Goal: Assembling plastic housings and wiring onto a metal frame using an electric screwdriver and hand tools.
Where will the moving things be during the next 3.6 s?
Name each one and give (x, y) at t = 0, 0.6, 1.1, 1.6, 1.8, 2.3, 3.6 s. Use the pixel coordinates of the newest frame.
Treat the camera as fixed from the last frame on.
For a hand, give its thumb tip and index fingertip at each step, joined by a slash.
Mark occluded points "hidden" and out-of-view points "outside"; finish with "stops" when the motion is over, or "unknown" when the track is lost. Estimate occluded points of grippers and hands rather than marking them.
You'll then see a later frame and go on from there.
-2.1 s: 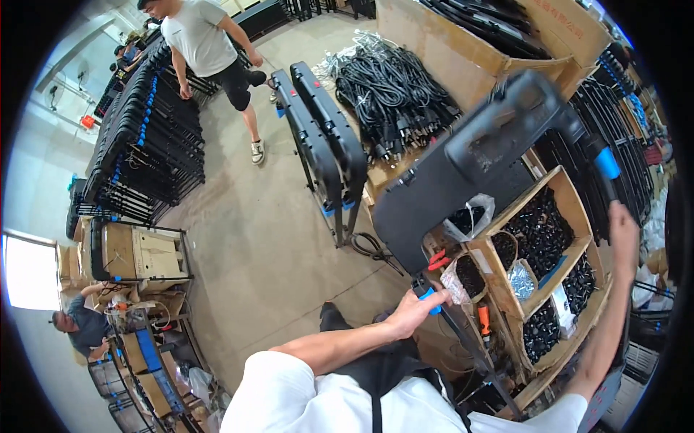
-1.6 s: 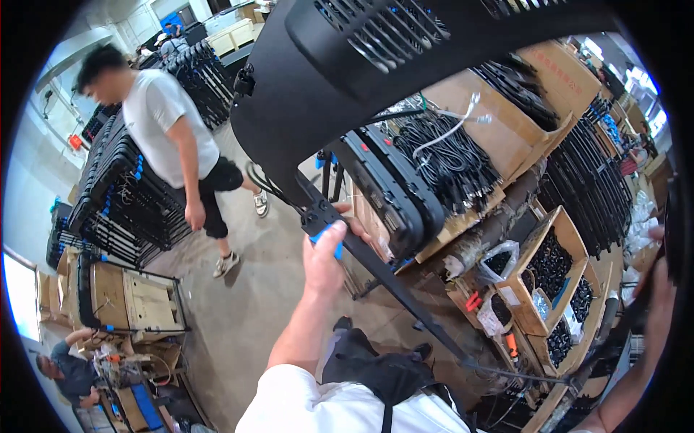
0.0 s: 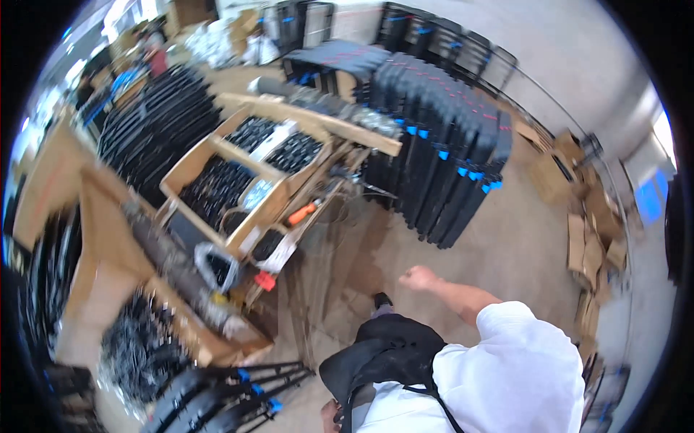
black U-shaped metal frame with blue clips: (502, 146) (509, 143) (532, 174) (516, 180) (440, 108) (199, 98) (243, 123)
left hand: (342, 397)/(337, 400) (340, 266)/(335, 266) (503, 205)/(500, 216) (515, 222)/(508, 229) (437, 191)/(431, 195) (206, 296)/(211, 298) (260, 175)/(257, 176)
right hand: (401, 279)/(406, 280) (504, 155)/(501, 160) (521, 235)/(509, 238) (472, 265)/(462, 268) (498, 229)/(488, 230) (409, 115)/(410, 119) (352, 178)/(353, 173)

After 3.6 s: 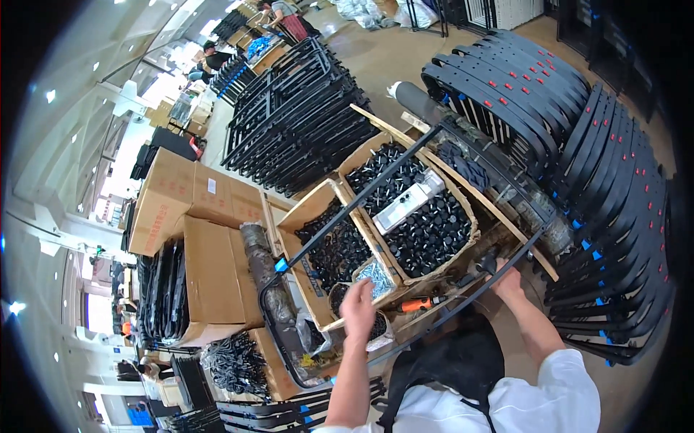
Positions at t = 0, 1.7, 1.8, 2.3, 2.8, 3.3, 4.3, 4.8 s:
black pneumatic driver with air hose: (488, 264) (574, 213) (574, 213) (487, 109) (429, 90) (430, 91) (381, 131) (329, 181)
left hand: (368, 287)/(367, 280) (579, 198)/(582, 198) (580, 197)/(583, 197) (482, 87)/(491, 92) (423, 74)/(430, 75) (423, 78)/(431, 80) (367, 118)/(376, 119) (315, 169)/(326, 170)
right hand: (493, 278)/(499, 267) (569, 235)/(575, 242) (569, 234)/(574, 241) (488, 128)/(502, 135) (437, 101)/(446, 105) (436, 108)/(451, 110) (383, 146)/(397, 146) (332, 193)/(347, 192)

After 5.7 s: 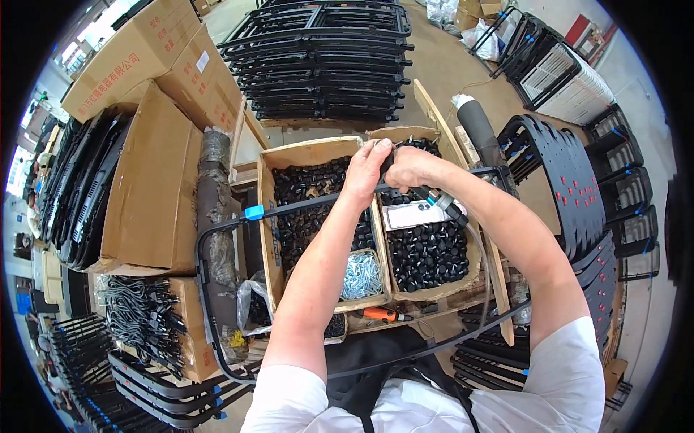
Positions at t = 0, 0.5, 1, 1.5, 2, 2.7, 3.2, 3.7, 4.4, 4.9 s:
black pneumatic driver with air hose: (387, 162) (389, 160) (451, 353) (439, 367) (432, 369) (439, 371) (304, 315) (276, 271) (274, 270) (272, 265)
left hand: (386, 143)/(393, 148) (395, 134)/(403, 138) (458, 353)/(463, 343) (446, 364)/(450, 356) (437, 372)/(442, 360) (445, 372)/(450, 364) (288, 300)/(305, 302) (270, 249)/(273, 257) (267, 249)/(269, 257) (267, 244)/(264, 252)
right hand: (394, 182)/(401, 186) (403, 180)/(408, 175) (448, 374)/(464, 373) (439, 384)/(451, 381) (434, 382)/(442, 376) (435, 387)/(445, 375) (320, 345)/(313, 313) (287, 289)/(278, 260) (285, 288)/(280, 258) (279, 285)/(277, 247)

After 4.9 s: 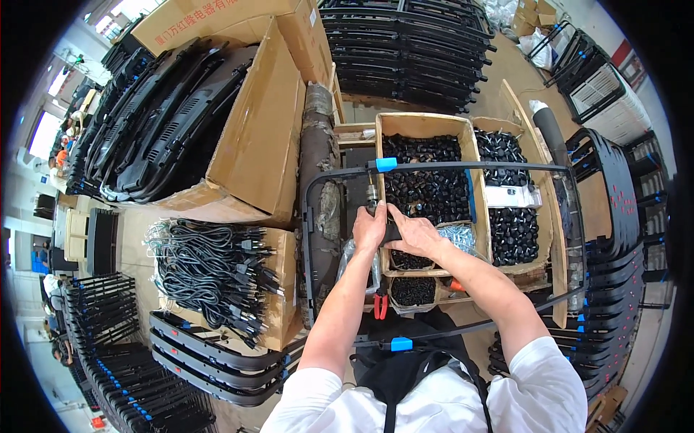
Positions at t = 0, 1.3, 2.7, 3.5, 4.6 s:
black pneumatic driver with air hose: (383, 224) (398, 229) (396, 222) (398, 229) (390, 371)
left hand: (383, 202)/(369, 212) (400, 212)/(381, 218) (400, 203)/(376, 210) (404, 212)/(379, 217) (387, 358)/(388, 361)
right hand: (389, 245)/(393, 207) (408, 248)/(411, 222) (407, 242)/(406, 217) (409, 252)/(408, 231) (400, 386)/(400, 368)

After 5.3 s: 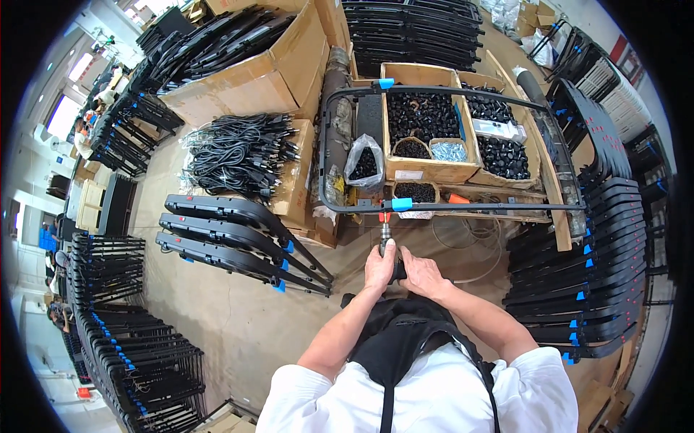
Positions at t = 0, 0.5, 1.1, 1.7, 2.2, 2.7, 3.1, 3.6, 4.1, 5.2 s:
black pneumatic driver with air hose: (393, 260) (391, 260) (403, 271) (405, 261) (406, 261) (408, 269) (452, 274) (512, 210) (523, 204) (523, 204)
black threaded foot knob: hidden hidden hidden hidden hidden hidden hidden hidden (489, 152) (540, 109)
left hand: (392, 242)/(388, 252) (391, 243)/(389, 253) (401, 251)/(402, 258) (404, 242)/(403, 251) (404, 240)/(402, 247) (404, 250)/(406, 257) (440, 266)/(432, 270) (481, 173)/(476, 168) (495, 157)/(491, 150) (539, 108)/(543, 107)
right hand: (403, 281)/(405, 251) (399, 284)/(399, 262) (410, 292)/(413, 269) (414, 282)/(419, 250) (417, 279)/(413, 259) (416, 288)/(415, 269) (451, 300)/(457, 277) (512, 230)/(518, 217) (533, 208)/(531, 210) (550, 179)/(547, 170)

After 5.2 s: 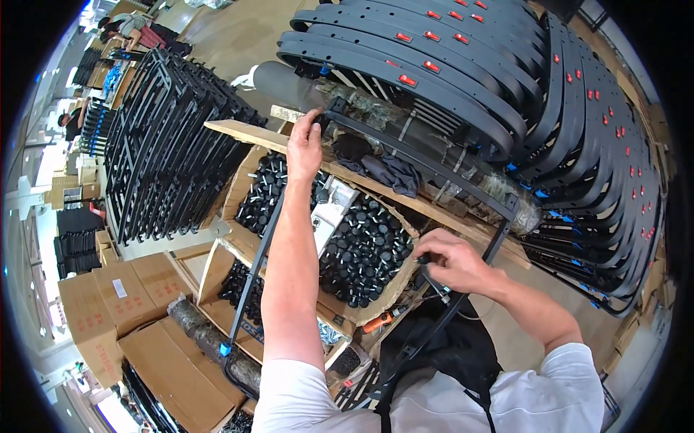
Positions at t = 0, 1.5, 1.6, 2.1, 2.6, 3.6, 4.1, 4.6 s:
black U-shaped metal frame with blue clips: (266, 238) (266, 238) (266, 238) (266, 238) (266, 238) (266, 238) (271, 256) (273, 260)
black threaded foot knob: (321, 120) (319, 117) (326, 116) (323, 114) (327, 113) (323, 117) (323, 117) (332, 111)
black threaded foot knob: (424, 259) (507, 220) (513, 220) (515, 228) (517, 225) (513, 219) (505, 221) (505, 221)
left hand: (318, 124)/(319, 110) (322, 115)/(320, 103) (326, 116)/(325, 106) (321, 115)/(318, 104) (323, 114)/(322, 101) (256, 143)/(246, 145) (285, 223)/(279, 229) (287, 220)/(283, 225)
right hand: (433, 267)/(419, 254) (510, 223)/(516, 212) (512, 224)/(521, 212) (518, 247)/(535, 234) (530, 244)/(538, 240) (508, 221)/(524, 222) (375, 128)/(366, 123) (339, 94)/(342, 90)

